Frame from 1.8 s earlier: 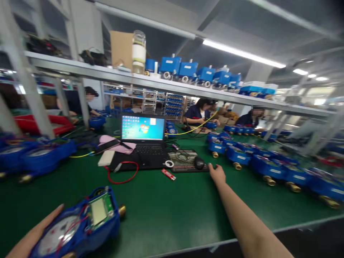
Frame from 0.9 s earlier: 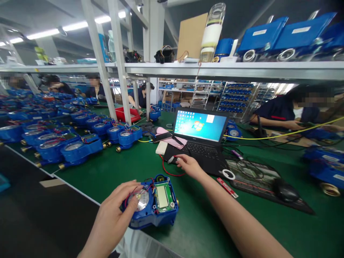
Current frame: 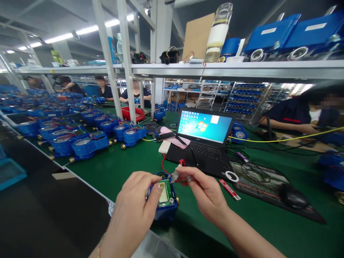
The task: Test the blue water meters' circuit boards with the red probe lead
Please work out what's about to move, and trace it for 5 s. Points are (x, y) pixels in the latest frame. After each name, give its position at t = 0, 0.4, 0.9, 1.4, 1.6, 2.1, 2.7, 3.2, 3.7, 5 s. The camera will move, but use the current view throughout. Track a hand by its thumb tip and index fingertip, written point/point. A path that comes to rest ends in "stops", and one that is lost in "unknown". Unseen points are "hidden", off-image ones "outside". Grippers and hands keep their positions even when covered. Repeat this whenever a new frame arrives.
blue water meter with exposed circuit board: (160, 200) (151, 200) (151, 200) (151, 200) (151, 200) (153, 196) (156, 198) stops
red probe lead with grey connector: (178, 171) (186, 179) (190, 185) (188, 177) (181, 182) (173, 187) (171, 193) (170, 195) (169, 194) (168, 196)
left hand: (161, 186)/(163, 187) (172, 191)/(169, 207) (172, 197)/(171, 217) (73, 194)/(75, 182) (142, 209)/(129, 176) (159, 208)/(159, 181) (170, 215)/(158, 182) (167, 215)/(158, 183) (167, 213)/(158, 182) (164, 211)/(158, 183)
right hand: (187, 179)/(176, 172) (181, 189)/(182, 185) (182, 188)/(180, 186) (178, 185)/(176, 182) (174, 190)/(172, 187) (167, 195)/(164, 195) (167, 201)/(164, 202) stops

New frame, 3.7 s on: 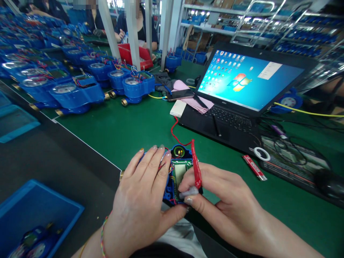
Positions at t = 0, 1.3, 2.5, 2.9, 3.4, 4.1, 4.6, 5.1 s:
red probe lead with grey connector: (197, 187) (191, 187) (193, 183) (194, 181) stops
right hand: (185, 193)/(184, 200) (184, 191)/(181, 195) (184, 189)/(181, 192) stops

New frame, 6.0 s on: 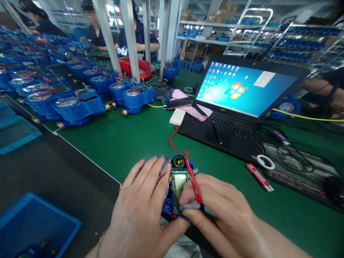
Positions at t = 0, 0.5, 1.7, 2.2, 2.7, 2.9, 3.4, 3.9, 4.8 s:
red probe lead with grey connector: (198, 201) (200, 194) (199, 196) (196, 196) (196, 196) (195, 196) stops

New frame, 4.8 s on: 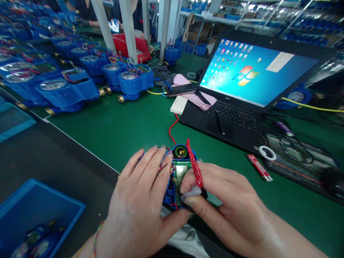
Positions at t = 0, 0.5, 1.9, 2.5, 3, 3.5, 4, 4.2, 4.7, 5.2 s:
blue water meter with exposed circuit board: (169, 178) (169, 178) (169, 178) (170, 177) (169, 177) (170, 181) (172, 189) (172, 190) (172, 187) (172, 186)
red probe lead with grey connector: (198, 186) (199, 185) (199, 188) (199, 186) (200, 185) (210, 190) (210, 203) (210, 207) (205, 207) (200, 205)
left hand: (186, 204)/(173, 163) (186, 201)/(174, 160) (185, 201)/(174, 160) (182, 199)/(173, 159) (180, 199)/(177, 157) (185, 212)/(177, 159) (188, 222)/(179, 166) (186, 219)/(179, 167) (183, 214)/(179, 165) unknown
right hand: (188, 196)/(187, 202) (187, 194)/(187, 200) (186, 195)/(186, 201) (186, 193)/(185, 196) (188, 193)/(188, 199) (193, 201)/(191, 202) (192, 212)/(188, 209) (191, 213)/(188, 217) (189, 212)/(187, 215) (189, 212)/(183, 215)

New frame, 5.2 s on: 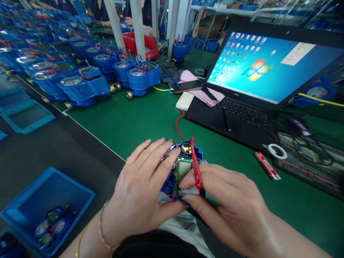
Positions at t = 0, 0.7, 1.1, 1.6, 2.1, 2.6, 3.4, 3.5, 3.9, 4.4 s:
red probe lead with grey connector: (198, 187) (199, 185) (198, 185) (201, 182) (211, 175) (232, 148) (201, 173) (199, 175) (197, 174) (195, 175)
right hand: (187, 192)/(181, 194) (188, 188)/(183, 191) (187, 189)/(182, 192) (189, 185)/(186, 189) (202, 179)/(197, 185) (217, 156)/(211, 157) (192, 178)/(193, 184) (190, 180)/(191, 185) (188, 179)/(187, 181) (189, 178)/(183, 181)

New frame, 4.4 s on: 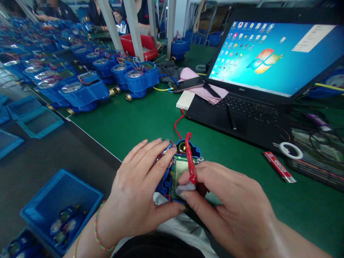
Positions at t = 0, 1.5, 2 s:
red probe lead with grey connector: (193, 183) (186, 180) (187, 181)
left hand: (182, 200)/(177, 153) (175, 194)/(178, 153) (180, 197)/(176, 154)

